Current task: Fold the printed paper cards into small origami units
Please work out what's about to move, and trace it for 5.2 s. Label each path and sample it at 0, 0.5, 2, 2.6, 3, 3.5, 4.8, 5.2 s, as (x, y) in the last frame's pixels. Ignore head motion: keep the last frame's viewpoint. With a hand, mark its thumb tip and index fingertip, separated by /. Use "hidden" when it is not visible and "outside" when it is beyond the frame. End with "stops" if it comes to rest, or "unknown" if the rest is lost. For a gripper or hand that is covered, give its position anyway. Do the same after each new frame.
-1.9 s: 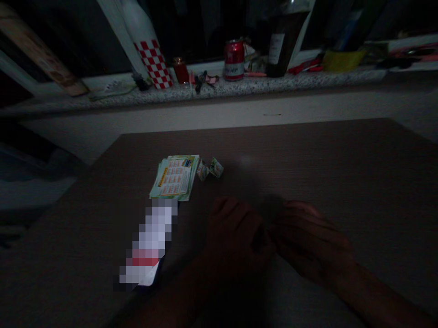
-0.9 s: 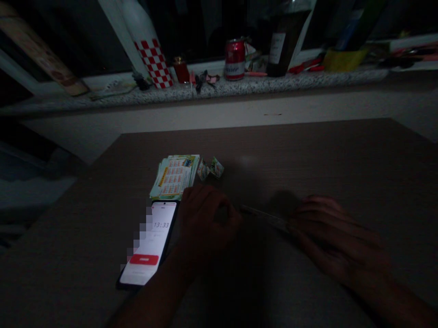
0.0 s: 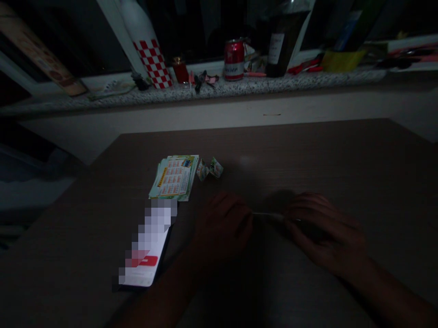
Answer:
printed paper calendar card: (268, 216) (269, 224) (257, 207) (270, 230) (268, 231) (271, 222) (273, 213) (279, 231)
left hand: (250, 216)/(251, 217) (270, 233)/(265, 236) (273, 243)/(277, 236) (265, 229)/(267, 227) (265, 232)/(265, 233) (239, 214)/(241, 213) (250, 211)/(249, 210) (252, 211)/(251, 214)
right hand: (289, 223)/(285, 219) (279, 229)/(278, 229) (274, 232)/(267, 223) (277, 234)/(271, 232) (276, 238)/(273, 243) (290, 230)/(286, 229) (292, 210)/(296, 211) (309, 220)/(295, 226)

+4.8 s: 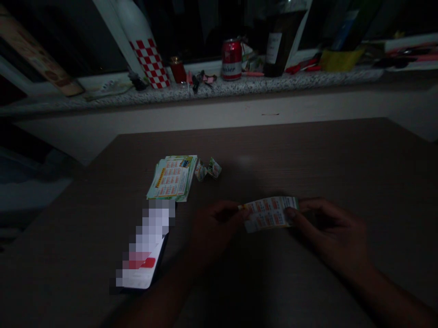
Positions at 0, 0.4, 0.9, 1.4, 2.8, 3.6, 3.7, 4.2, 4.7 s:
printed paper calendar card: (270, 214) (275, 232) (263, 250) (267, 249) (266, 235) (268, 233) (267, 231) (267, 230) (264, 226)
left hand: (247, 213)/(247, 211) (249, 212)/(248, 216) (261, 226)/(260, 230) (267, 239)/(267, 234) (258, 230)/(263, 230) (256, 230)/(263, 228) (257, 230)/(263, 227) (256, 226)/(263, 226) (254, 223)/(258, 222)
right hand: (289, 211)/(293, 212) (305, 222)/(292, 228) (279, 246)/(277, 246) (278, 237)/(284, 244) (276, 236)/(273, 233) (281, 235)/(272, 227) (281, 233)/(273, 230) (277, 235)/(270, 221) (278, 231)/(271, 226)

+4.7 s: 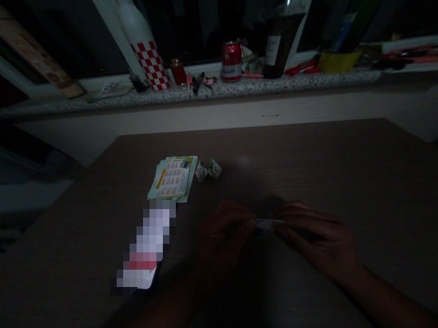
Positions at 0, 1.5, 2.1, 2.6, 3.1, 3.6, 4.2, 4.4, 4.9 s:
printed paper calendar card: (265, 226) (261, 217) (259, 215) (264, 224) (274, 229) (277, 236) (276, 237) stops
left hand: (255, 222)/(259, 222) (245, 213)/(249, 215) (243, 211)/(246, 212) (247, 215)/(250, 217) (260, 226)/(263, 226) (264, 241)/(267, 235) (275, 251)/(280, 254) (277, 252)/(277, 257) (282, 259)/(283, 261)
right hand: (279, 230)/(272, 226) (275, 225)/(271, 225) (275, 226)/(271, 227) (279, 228)/(275, 224) (291, 233)/(290, 234) (296, 239)/(295, 242) (282, 248)/(282, 256) (281, 250)/(282, 260) (282, 252)/(285, 258)

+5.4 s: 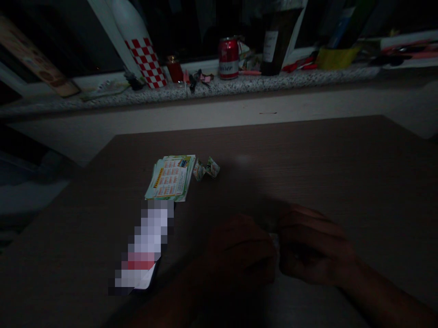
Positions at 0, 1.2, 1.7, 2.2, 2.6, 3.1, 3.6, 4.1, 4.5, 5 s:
printed paper calendar card: (275, 244) (262, 222) (258, 212) (257, 210) (257, 213) (267, 227) (265, 231) (270, 221) (270, 228) (261, 235)
left hand: (274, 254)/(278, 261) (263, 248)/(270, 250) (267, 244)/(274, 240) (267, 244)/(275, 238) (264, 238)/(271, 231) (264, 234)/(268, 230) (263, 237)/(260, 241) (241, 222)/(242, 226) (260, 233)/(263, 227) (258, 225)/(256, 228)
right hand: (283, 242)/(280, 250) (280, 231)/(270, 226) (274, 244)/(261, 224) (273, 240)/(262, 225) (275, 235)/(264, 228) (274, 233)/(268, 232) (273, 243)/(269, 242) (295, 224)/(291, 224) (286, 230)/(283, 231) (278, 235)/(275, 225)

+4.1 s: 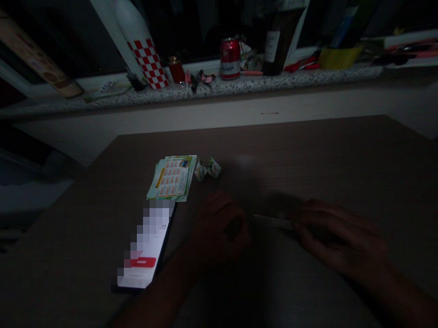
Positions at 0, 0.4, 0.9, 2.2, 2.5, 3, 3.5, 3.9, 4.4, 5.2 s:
printed paper calendar card: (272, 221) (272, 229) (263, 236) (259, 249) (259, 239) (270, 220) (264, 215) (262, 220) (261, 224) (264, 225)
left hand: (243, 223)/(244, 226) (262, 233)/(264, 228) (260, 225)/(258, 228) (260, 233)/(260, 232) (252, 215)/(255, 219) (270, 244)/(276, 231) (262, 241)/(265, 239) (255, 241)/(268, 241) (245, 236)/(261, 240) (251, 243)/(258, 241)
right hand: (297, 225)/(293, 225) (288, 231)/(285, 232) (280, 236)/(277, 226) (279, 244)/(274, 244) (277, 232)/(271, 232) (278, 216)/(281, 220) (276, 219)/(267, 200) (277, 226)/(261, 218) (269, 231)/(257, 218) (271, 232)/(257, 220)

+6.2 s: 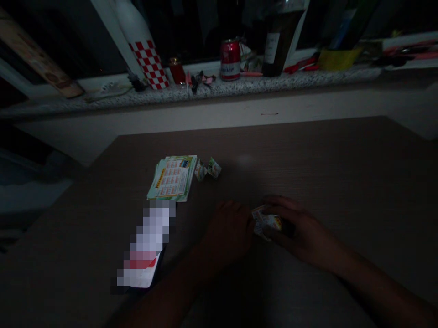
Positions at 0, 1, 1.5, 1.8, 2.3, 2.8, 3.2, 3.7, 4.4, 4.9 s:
printed paper calendar card: (265, 222) (265, 223) (265, 221) (265, 219) (267, 218) (267, 217) (268, 214) (265, 214) stops
left hand: (253, 221)/(251, 223) (253, 219)/(249, 221) (252, 218)/(251, 219) (254, 218)/(251, 219) (253, 218)/(250, 217) (254, 219)/(249, 218) (253, 219)/(249, 218) (254, 218)/(249, 218) (254, 217)/(249, 219) (262, 225)/(251, 220)
right hand: (270, 229)/(260, 212) (271, 223)/(262, 208) (269, 226)/(259, 206) (271, 228)/(260, 201) (272, 229)/(259, 201) (273, 223)/(268, 193) (269, 223)/(265, 197) (270, 227)/(263, 227) (272, 228)/(254, 215) (271, 228)/(254, 215)

